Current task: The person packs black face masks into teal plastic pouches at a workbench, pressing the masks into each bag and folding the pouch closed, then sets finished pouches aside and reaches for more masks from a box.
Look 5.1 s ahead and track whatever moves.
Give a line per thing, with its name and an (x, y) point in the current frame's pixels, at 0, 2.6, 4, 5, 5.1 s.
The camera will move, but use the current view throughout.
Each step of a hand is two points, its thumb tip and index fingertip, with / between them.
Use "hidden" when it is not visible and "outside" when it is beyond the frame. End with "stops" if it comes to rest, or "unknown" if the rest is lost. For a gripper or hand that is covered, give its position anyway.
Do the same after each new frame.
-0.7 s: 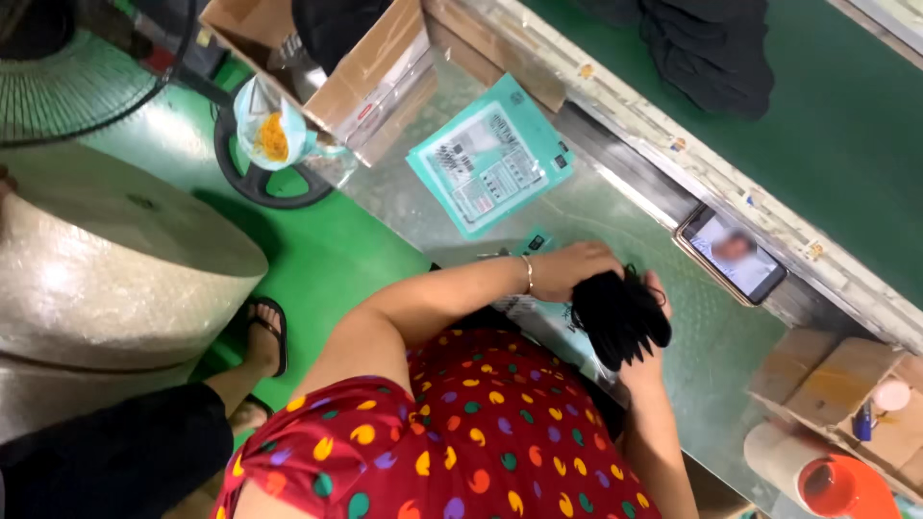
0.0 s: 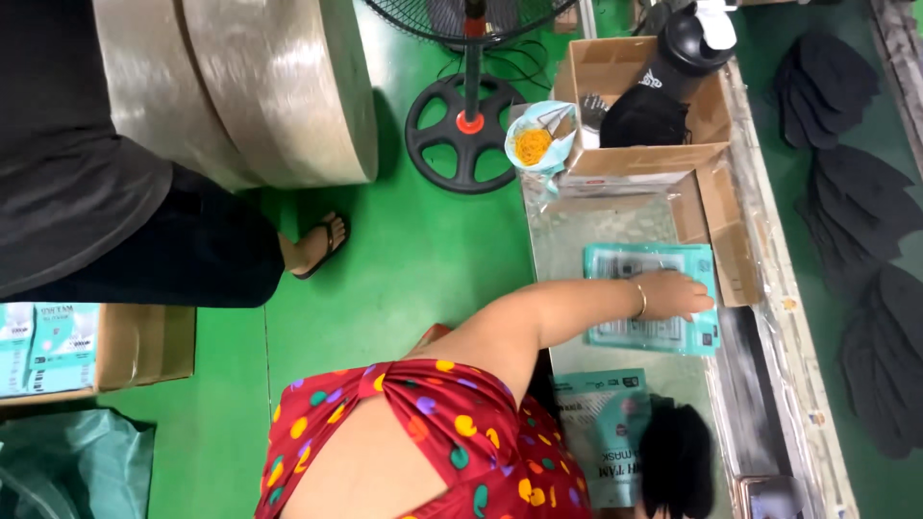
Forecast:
stack of black face masks: (886, 358) (886, 358) (660, 511) (632, 494) (633, 495)
teal plastic pouch: (650, 298) (624, 494) hidden hidden hidden
teal plastic pouch: hidden (660, 340) (660, 340) (655, 322) (644, 324)
left hand: (687, 325)/(699, 310) (664, 487)/(672, 467) (624, 488)/(674, 469) (649, 326)/(664, 322) (642, 323)/(657, 311)

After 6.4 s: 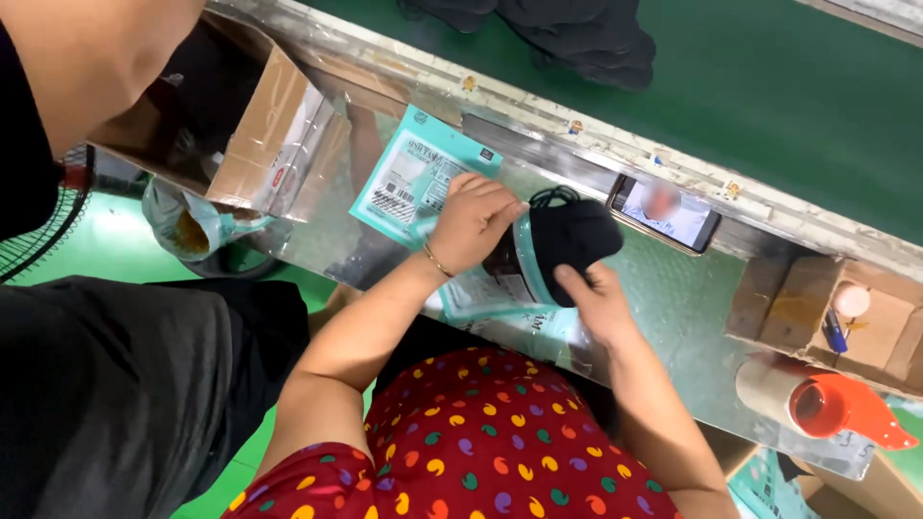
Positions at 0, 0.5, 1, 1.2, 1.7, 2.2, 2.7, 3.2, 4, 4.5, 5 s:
stack of black face masks: (562, 248) (528, 275) (522, 307) (519, 311) (527, 301) (569, 286) hidden hidden hidden hidden hidden
stack of black face masks: (588, 36) (588, 36) (588, 36) (588, 36) (588, 36) (588, 36) (730, 65) (654, 280) (558, 296) (582, 274) (640, 243)
teal plastic pouch: (498, 252) (558, 264) (545, 301) (507, 325) (536, 313) (625, 283) hidden hidden hidden hidden hidden
teal plastic pouch: (421, 176) (421, 176) (421, 176) (421, 176) (421, 176) (421, 176) (421, 176) (421, 176) (421, 176) (445, 190) (488, 181)
left hand: (528, 215)/(519, 218) (555, 249)/(549, 234) (547, 270)/(544, 269) (540, 271)/(536, 268) (559, 272)/(555, 260) (596, 255)/(589, 247) (749, 140)/(761, 69) (606, 301)/(638, 234) (519, 249)/(529, 233) (478, 168)/(471, 157) (523, 220)/(538, 210)
right hand: (551, 282)/(548, 264) (577, 283)/(582, 260) (556, 274)/(564, 256) (556, 278)/(560, 268) (566, 277)/(572, 256) (607, 288)/(615, 285) (753, 300)/(762, 281) (632, 305)/(663, 262) (563, 295)/(561, 261) (577, 290)/(585, 264) (605, 270)/(613, 262)

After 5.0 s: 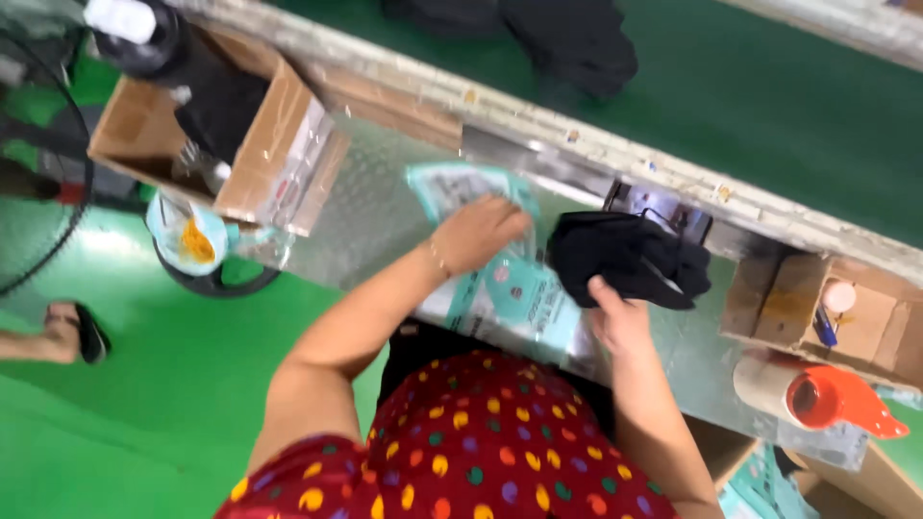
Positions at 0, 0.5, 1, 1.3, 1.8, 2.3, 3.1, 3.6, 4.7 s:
stack of black face masks: (626, 259) (601, 263) (519, 296) (529, 290) (558, 303) (560, 293) hidden hidden hidden
teal plastic pouch: (473, 205) (503, 251) (535, 299) (547, 279) (570, 299) (576, 297) hidden hidden hidden
stack of teal plastic pouches: hidden hidden hidden hidden hidden hidden (713, 518) (709, 516) (600, 297)
left hand: (510, 240)/(524, 230) (548, 272)/(552, 241) (584, 289)/(580, 282) (565, 265)/(556, 252) (576, 284)/(578, 277) (569, 271)/(574, 263) (560, 298)/(576, 266) (560, 289)/(572, 259) (572, 303)/(592, 290)
right hand: (595, 286)/(603, 278) (558, 292)/(562, 272) (530, 315)/(531, 298) (562, 301)/(576, 282) (574, 285)/(578, 277) (593, 294)/(605, 289) (757, 511)/(758, 508) (726, 508)/(729, 486) (583, 341)/(592, 304)

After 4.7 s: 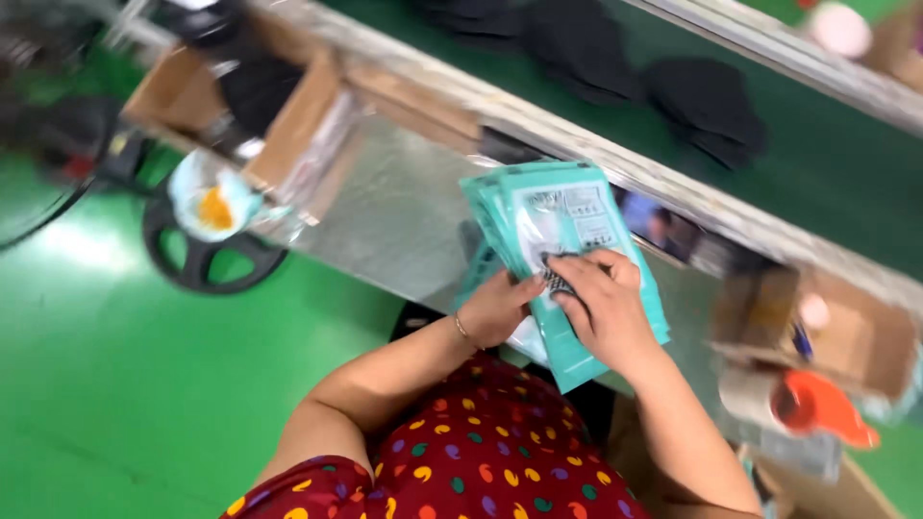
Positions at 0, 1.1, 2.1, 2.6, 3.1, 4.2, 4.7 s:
stack of black face masks: (707, 110) (707, 110) (616, 83) (546, 198) (497, 262) (517, 265) (545, 249)
stack of teal plastic pouches: (565, 267) (349, 232) stops
teal plastic pouch: hidden hidden (349, 217) (349, 217) (349, 217) (372, 222) (453, 232)
teal pouch with brand lettering: (493, 281) (470, 317) (483, 310) stops
left hand: (540, 276)/(558, 263) (440, 285)/(438, 246) (177, 296)/(151, 281) (477, 279)/(487, 277) (488, 291)/(490, 223) (403, 201)/(393, 193) (484, 276)/(498, 267)
right hand: (552, 306)/(552, 269) (510, 333)/(505, 323) (642, 75)/(686, 91) (598, 210)/(626, 165) (507, 295)/(538, 237) (530, 271)/(525, 245) (529, 267)/(535, 254)

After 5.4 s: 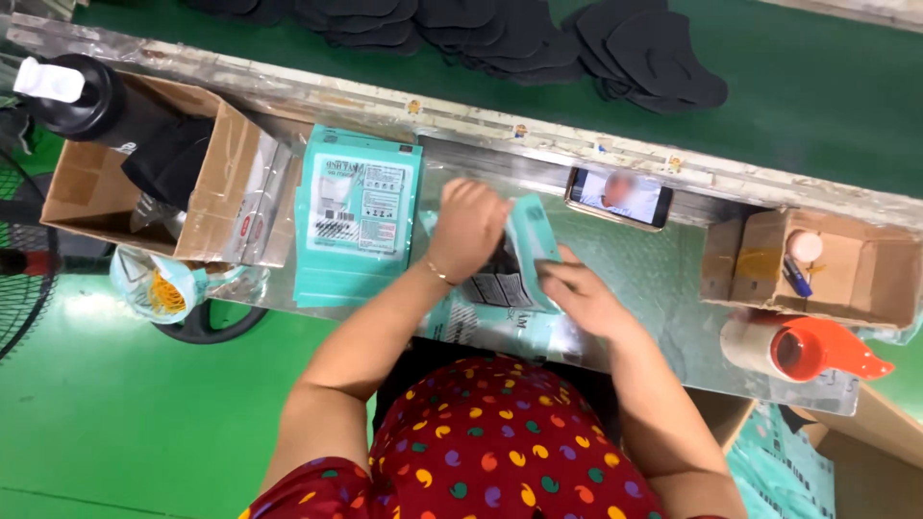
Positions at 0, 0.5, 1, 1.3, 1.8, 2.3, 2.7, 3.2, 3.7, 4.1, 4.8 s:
stack of black face masks: (500, 271) (506, 296) (780, 184) hidden hidden hidden hidden hidden hidden hidden hidden
stack of black face masks: (646, 55) (646, 55) (646, 55) (645, 50) (586, 252) (583, 275) (529, 270) (561, 252) (536, 277) stops
teal plastic pouch: (505, 257) (518, 286) (806, 174) hidden hidden hidden hidden hidden hidden hidden hidden
left hand: (520, 234)/(514, 234) (539, 260)/(535, 250) (577, 143)/(586, 117) (639, 93)/(652, 42) (558, 282)/(575, 208) (540, 281)/(558, 228) (507, 274)/(524, 220) (366, 154)/(355, 141) (310, 163)/(291, 143) (192, 182)/(157, 178) (269, 210)/(255, 204)
right hand: (531, 297)/(530, 279) (550, 268)/(551, 260) (750, 266)/(755, 248) (691, 273)/(689, 257) (580, 290)/(615, 244) (554, 301)/(619, 254) (542, 270)/(549, 233) (548, 268)/(550, 256) (523, 274)/(524, 248) (529, 272)/(524, 255) (525, 290)/(536, 244)

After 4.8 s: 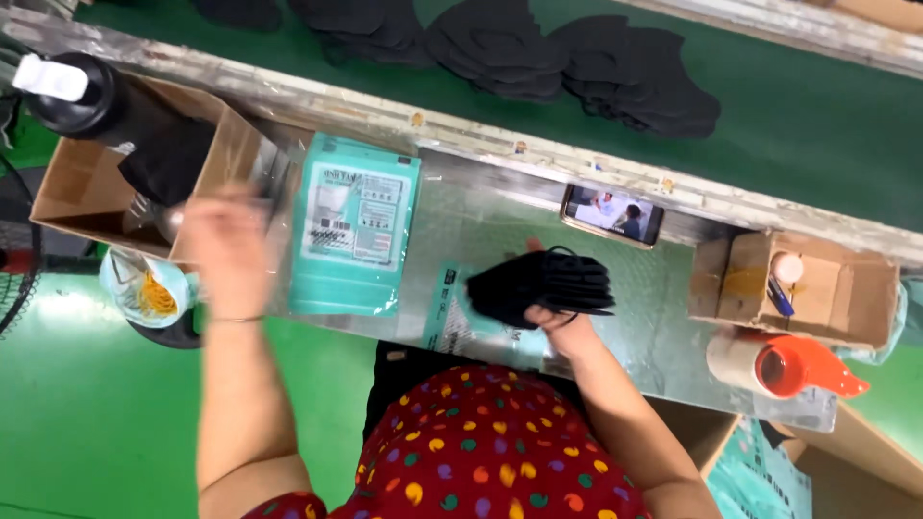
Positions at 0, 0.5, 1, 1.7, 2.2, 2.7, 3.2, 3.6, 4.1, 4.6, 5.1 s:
stack of black face masks: (539, 287) (519, 276) (537, 280) (551, 281) (558, 265) (485, 294) (484, 289) (480, 292) (482, 275) (560, 248) hidden
teal plastic pouch: (356, 213) (356, 213) (356, 200) (407, 225) (487, 280) (487, 282) (468, 306) (464, 307) (468, 291) (562, 253) hidden
left hand: (272, 218)/(257, 211) (483, 286)/(492, 224) (375, 163)/(366, 150) (441, 230)/(443, 224) (507, 257)/(505, 222) (515, 234)/(512, 232) (510, 260)/(504, 244) (499, 250)/(483, 228) (490, 243)/(478, 220) (505, 223)/(502, 186) (684, 104)/(684, 33)
right hand: (524, 305)/(535, 259) (518, 298)/(565, 256) (534, 296)/(530, 279) (537, 298)/(541, 275) (538, 286)/(539, 266) (530, 299)/(526, 289) (515, 244)/(512, 234) (521, 226)/(520, 221) (543, 225)/(550, 220) (649, 255)/(646, 261) (649, 296)/(644, 285)

